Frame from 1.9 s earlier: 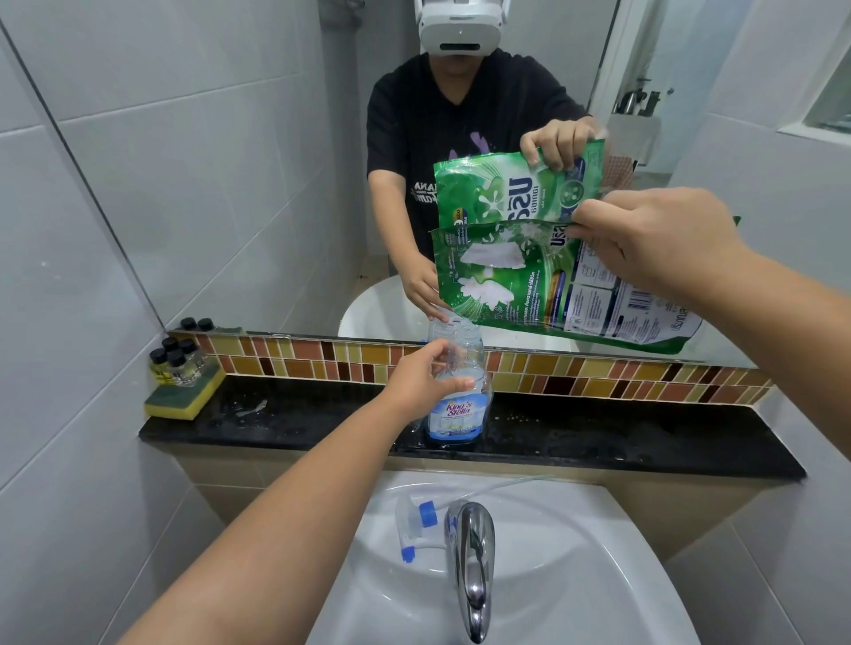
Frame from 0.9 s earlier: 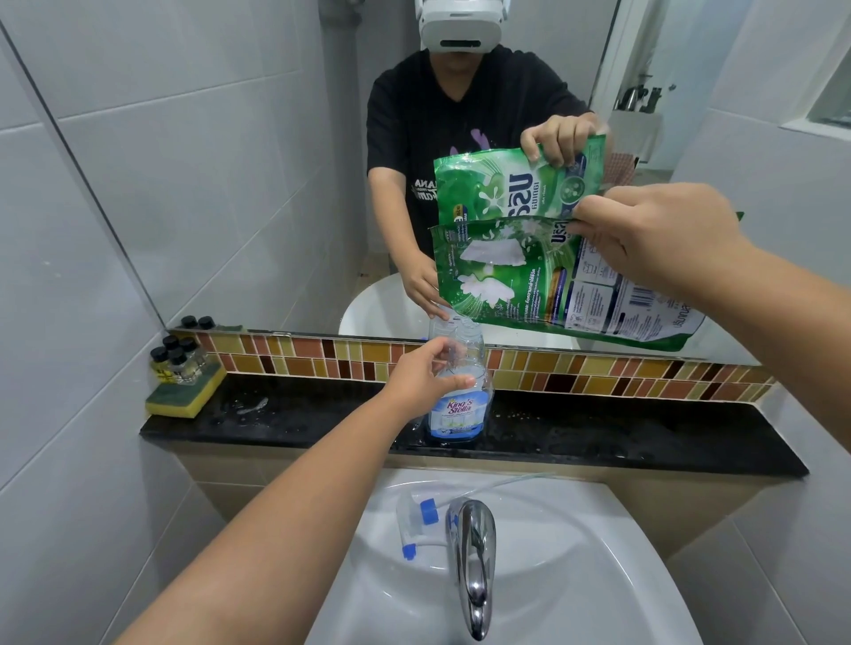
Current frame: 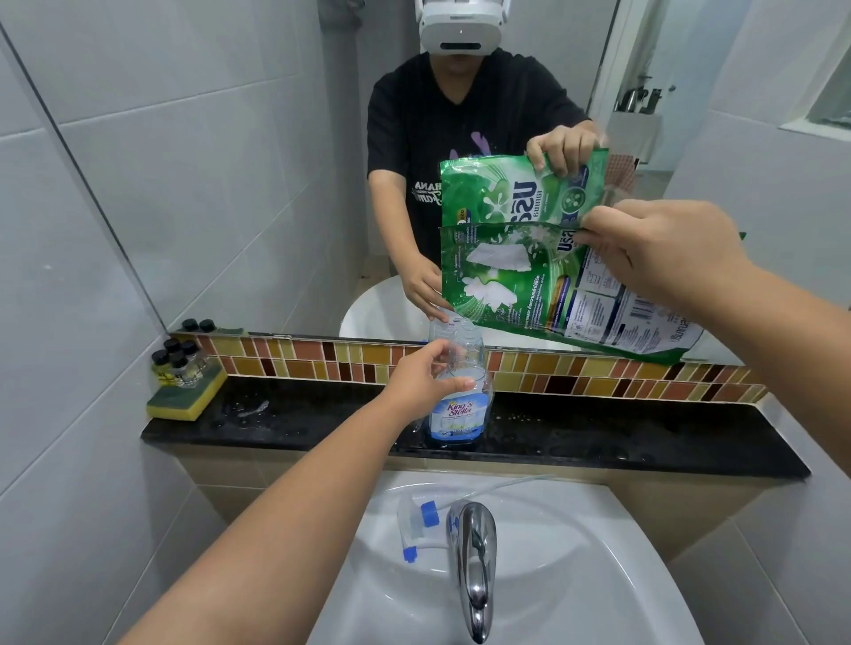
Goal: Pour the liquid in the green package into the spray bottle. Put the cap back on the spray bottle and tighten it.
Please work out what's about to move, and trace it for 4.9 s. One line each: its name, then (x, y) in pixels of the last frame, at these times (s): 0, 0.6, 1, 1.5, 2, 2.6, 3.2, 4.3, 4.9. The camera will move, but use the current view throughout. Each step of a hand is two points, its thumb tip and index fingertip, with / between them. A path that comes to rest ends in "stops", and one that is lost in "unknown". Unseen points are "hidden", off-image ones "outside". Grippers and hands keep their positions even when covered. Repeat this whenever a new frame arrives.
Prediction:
green refill pouch: (576, 286) (582, 307) (578, 317) (581, 330) (586, 344) (605, 361) (649, 373) (630, 383) (630, 383)
left hand: (473, 382)/(463, 357) (474, 382)/(465, 359) (474, 381)/(466, 356) (474, 381)/(465, 356) (472, 379)/(464, 356) (472, 380)/(464, 354) (470, 404)/(466, 362) (480, 393)/(474, 359) (482, 385)/(476, 358)
right hand: (590, 222)/(602, 232) (609, 261)/(615, 268) (618, 277)/(613, 282) (619, 296)/(617, 307) (621, 317)/(621, 324) (646, 346)/(638, 354) (671, 378)/(665, 372) (611, 448)/(612, 434) (441, 517)/(428, 498)

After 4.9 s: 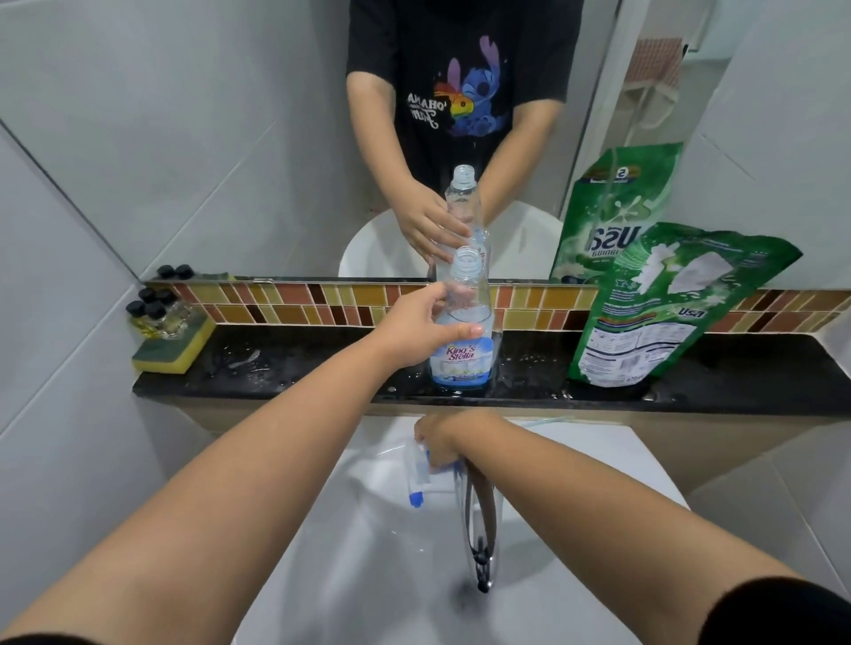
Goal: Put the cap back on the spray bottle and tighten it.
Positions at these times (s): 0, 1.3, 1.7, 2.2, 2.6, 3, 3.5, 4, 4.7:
white and blue spray trigger cap: (422, 468) (722, 191) outside outside (467, 195) (458, 235) (449, 232) (459, 230) (469, 249)
right hand: (443, 465)/(430, 444) (713, 219)/(701, 167) outside (534, 41)/(543, 8) (454, 228)/(464, 209) (444, 263)/(460, 252) (514, 211)/(454, 177) (491, 211)/(440, 218) (451, 205)/(442, 218)

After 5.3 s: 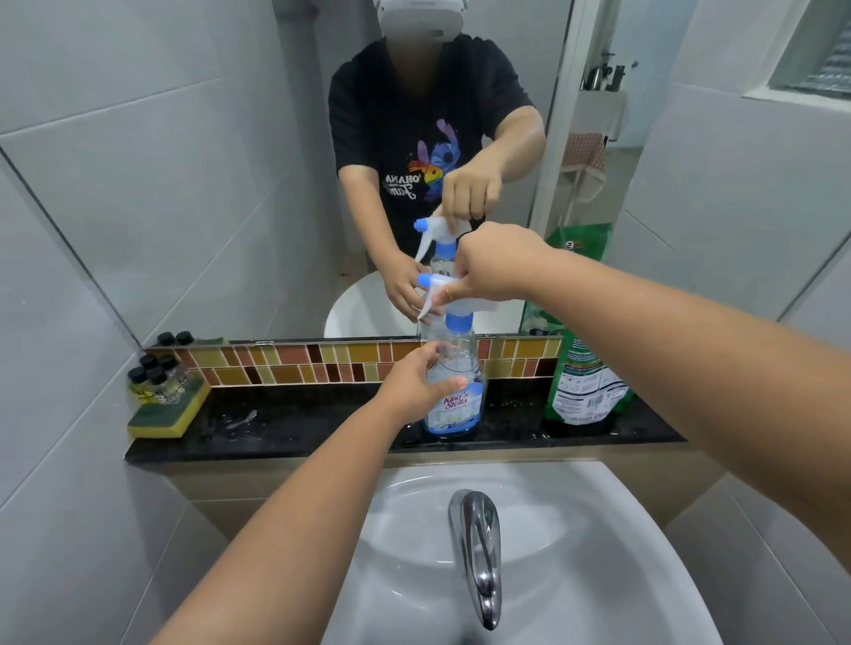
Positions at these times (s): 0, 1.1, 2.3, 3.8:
white and blue spray trigger cap: (452, 295) (462, 294) (465, 301) (243, 284)
clear spray bottle with blue label: (455, 386) (456, 384) (464, 385) (276, 382)
left hand: (464, 378)/(455, 353) (467, 375)/(455, 348) (474, 369)/(456, 344) (274, 389)/(260, 345)
right hand: (429, 301)/(481, 286) (461, 307)/(450, 284) (450, 308)/(476, 297) (250, 304)/(243, 255)

